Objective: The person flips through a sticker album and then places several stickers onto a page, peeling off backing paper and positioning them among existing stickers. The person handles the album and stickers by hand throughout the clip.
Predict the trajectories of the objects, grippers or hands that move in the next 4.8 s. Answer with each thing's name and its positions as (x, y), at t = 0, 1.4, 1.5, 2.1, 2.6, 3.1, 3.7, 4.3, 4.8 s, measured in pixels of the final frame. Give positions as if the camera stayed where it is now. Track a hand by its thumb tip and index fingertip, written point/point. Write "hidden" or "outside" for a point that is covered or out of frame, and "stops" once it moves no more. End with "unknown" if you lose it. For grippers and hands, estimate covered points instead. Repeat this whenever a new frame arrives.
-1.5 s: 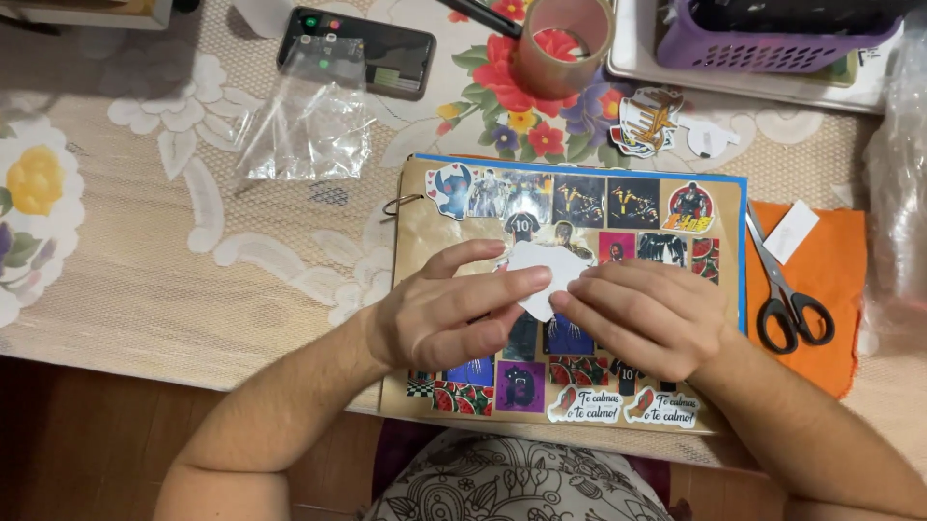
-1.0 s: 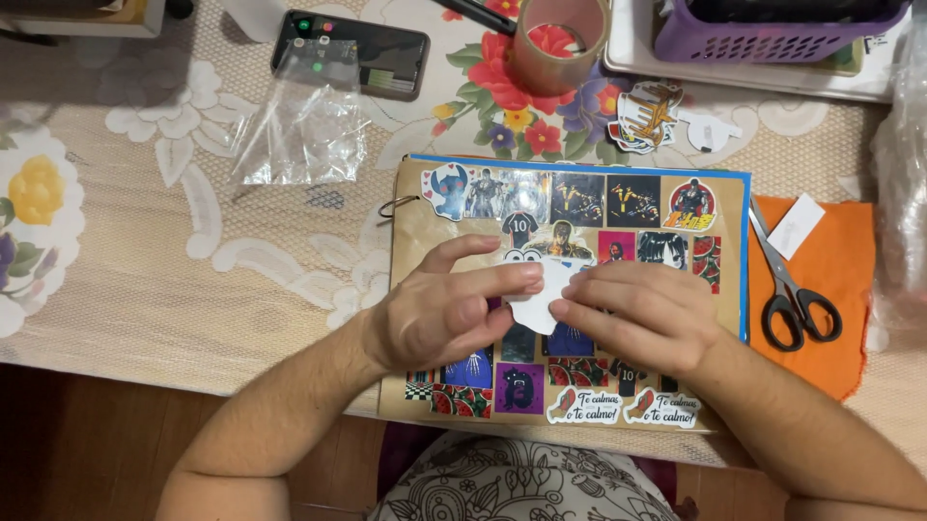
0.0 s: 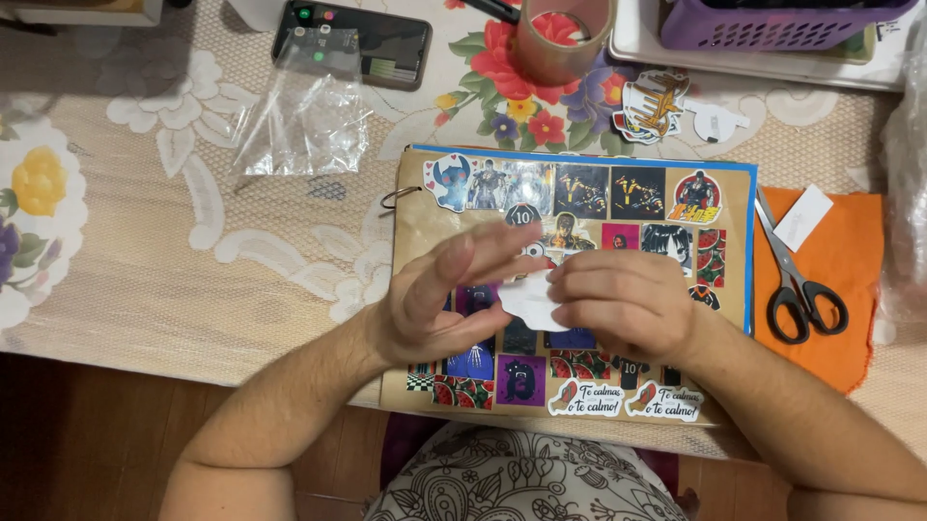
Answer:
Stitch sticker with hearts: (539, 298) (424, 237) (426, 233) stops
Hunter x Hunter logo sticker: (802, 217) (802, 217) (802, 217) (802, 217) (806, 209) (613, 211) (509, 210) (483, 220) (456, 200)
left hand: (520, 309)/(469, 230) (439, 299)/(443, 191) (435, 289)/(447, 226) (426, 286)/(447, 227) (416, 142)/(418, 141) (389, 167)/(390, 102) (445, 230)/(445, 220) (475, 220)/(458, 231) (452, 203)/(445, 210)
right hand: (573, 304)/(552, 309) (467, 212)/(463, 145) (508, 173)/(524, 118) (822, 186)/(833, 169) (816, 246)/(789, 236) (628, 216)/(642, 169) (527, 214)/(533, 210) (497, 213)/(496, 194) (564, 344)/(568, 329)

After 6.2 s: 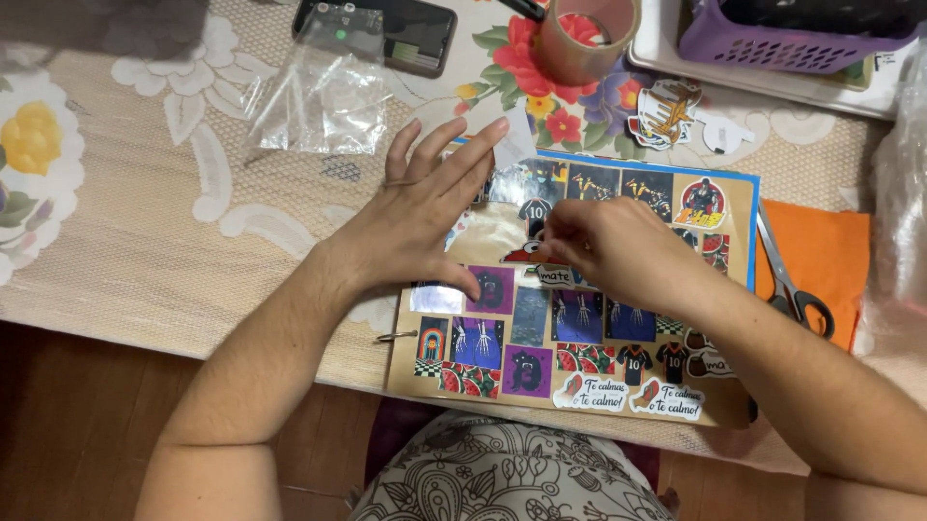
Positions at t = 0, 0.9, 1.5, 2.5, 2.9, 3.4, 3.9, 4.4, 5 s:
Hunter x Hunter logo sticker: (513, 140) (453, 72) (480, 87) (514, 197) (507, 220) (495, 242) stops
red Elmo sticker: (532, 252) (494, 218) stops
left hand: (472, 315)/(492, 161) (445, 201)/(445, 100) (429, 230)/(474, 115) (485, 199)/(480, 203) (466, 178)/(463, 190) (470, 219)/(461, 226) (480, 234)/(456, 233) (483, 243)/(456, 229) (483, 229)/(457, 202)
right hand: (542, 246)/(551, 250) (502, 207)/(515, 205) (535, 161)/(539, 150) (558, 195)/(556, 183) (542, 218)/(546, 205) (517, 239)/(519, 228) (515, 242)/(520, 225) (518, 241)/(520, 227) (533, 269)/(507, 252)

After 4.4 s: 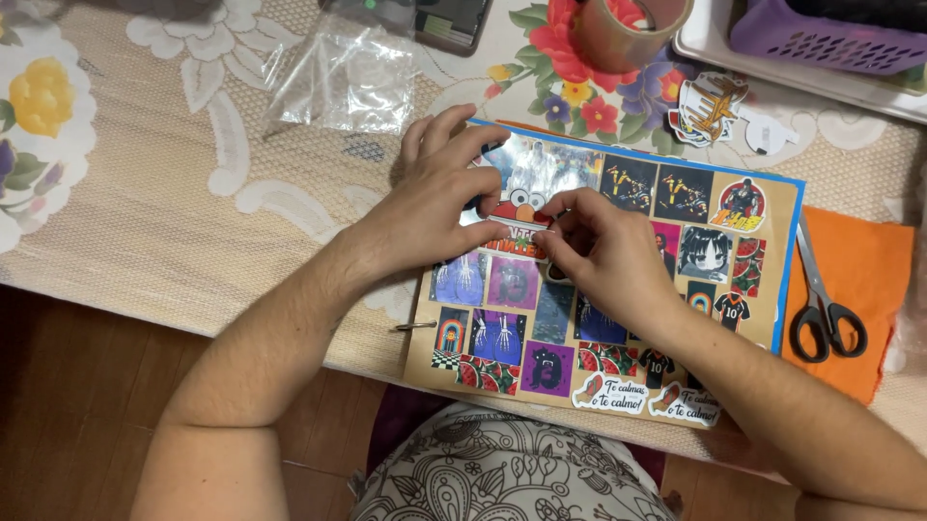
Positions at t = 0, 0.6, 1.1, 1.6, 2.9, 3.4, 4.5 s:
left hand: (504, 235)/(478, 219) (507, 221)/(482, 191) (493, 234)/(490, 197) (518, 288)/(538, 245) (487, 262)/(509, 94) (490, 276)/(535, 123) (448, 165)/(463, 68)
right hand: (541, 236)/(544, 221) (554, 265)/(528, 245) (567, 259)/(516, 241) (570, 290)/(576, 259) (595, 266)/(594, 250) (569, 262)/(569, 246) (772, 155)/(813, 95)

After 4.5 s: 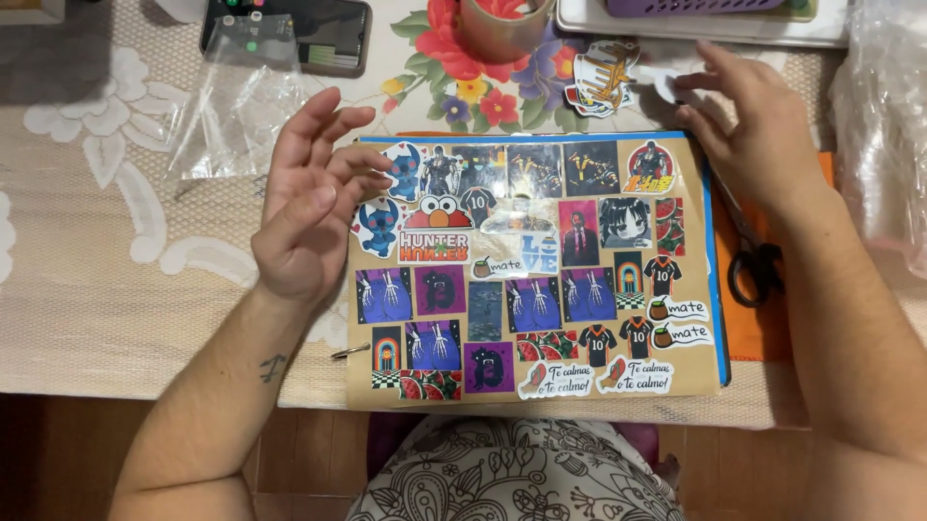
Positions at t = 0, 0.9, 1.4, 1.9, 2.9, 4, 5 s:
Mortal Kombat logo sticker: (675, 84) (501, 217) (497, 132) (525, 164) (493, 190) (500, 110) (491, 109)
blue LOVE sticker: (539, 253) (539, 253) (539, 253) (540, 257) (618, 192) (516, 233) hidden
left hand: (332, 196)/(335, 98) (497, 211)/(503, 208) (516, 297)/(497, 128) (509, 331)/(520, 164) (479, 199)/(493, 192) (519, 263)/(482, 112) (513, 306)/(469, 128)
right hand: (683, 112)/(704, 46) (520, 224)/(546, 147) (554, 278)/(562, 184) (548, 262)/(549, 187) (636, 197)/(666, 122) (544, 244)/(568, 176) (531, 248)/(529, 161)

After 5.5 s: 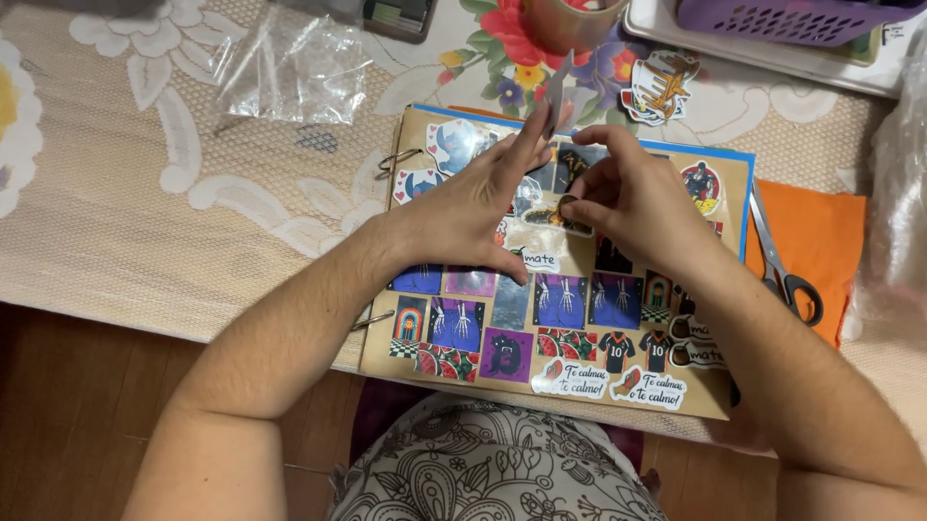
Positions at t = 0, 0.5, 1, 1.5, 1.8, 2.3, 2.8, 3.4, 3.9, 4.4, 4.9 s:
Mortal Kombat logo sticker: (556, 93) (558, 95) (563, 97) (529, 39) (504, 30) (508, 43) (527, 52) (543, 190) (544, 222) stops
blue LOVE sticker: hidden hidden hidden (578, 150) (556, 186) (551, 195) (583, 242) (607, 251) (650, 201) (643, 201) (635, 202)
left hand: (532, 295)/(540, 108) (530, 295)/(544, 109) (528, 294)/(547, 112) (546, 215)/(512, 66) (531, 179)/(533, 123) (538, 183)/(494, 59) (545, 196)/(510, 71) (541, 186)/(545, 182) (544, 224)/(551, 207) (543, 224)/(546, 207) (542, 218)/(542, 203)
right hand: (564, 212)/(573, 147) (571, 204)/(584, 133) (561, 208)/(587, 132) (599, 167)/(644, 106) (568, 197)/(600, 134) (569, 193)/(599, 145) (604, 227)/(621, 169) (622, 224)/(638, 169) (673, 183)/(698, 137) (668, 183)/(695, 138) (662, 184)/(685, 139)

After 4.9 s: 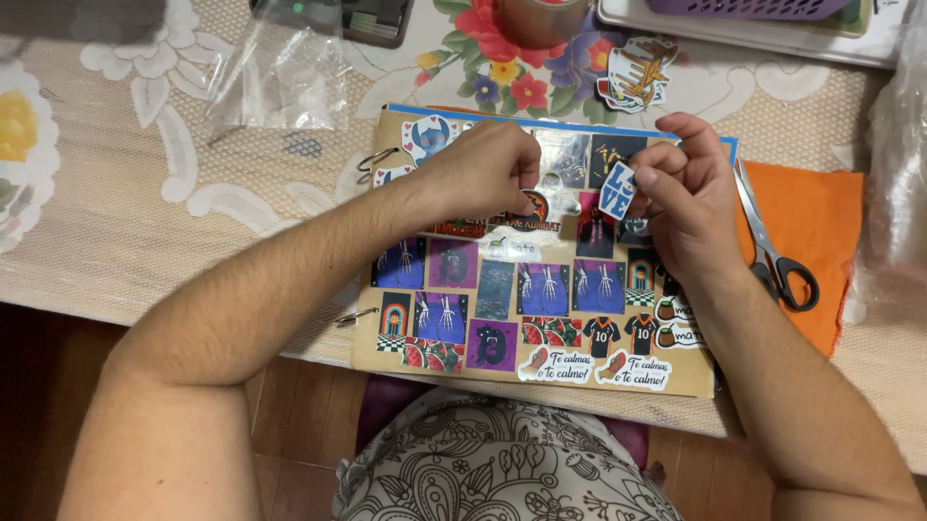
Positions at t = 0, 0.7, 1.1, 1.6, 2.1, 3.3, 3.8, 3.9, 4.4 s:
Mortal Kombat logo sticker: (527, 213) (541, 215) (553, 264) (528, 242) (527, 221) (518, 221) (521, 222) stops
blue LOVE sticker: (617, 191) (622, 188) (600, 192) (596, 197) (660, 157) (647, 159) (595, 190) (586, 207) (573, 228)
left hand: (526, 211)/(525, 196) (531, 212)/(527, 207) (529, 293)/(523, 293) (530, 235)/(532, 236) (521, 226)/(523, 206) (514, 220)/(517, 200) (513, 220)/(519, 187) (513, 219)/(519, 193) (514, 236)/(518, 238)
right hand: (641, 172)/(665, 125) (645, 169)/(670, 126) (628, 178)/(656, 143) (620, 178)/(645, 140) (687, 151)/(723, 121) (678, 149)/(710, 119) (623, 173)/(656, 129) (604, 193)/(632, 140) (595, 220)/(602, 162)

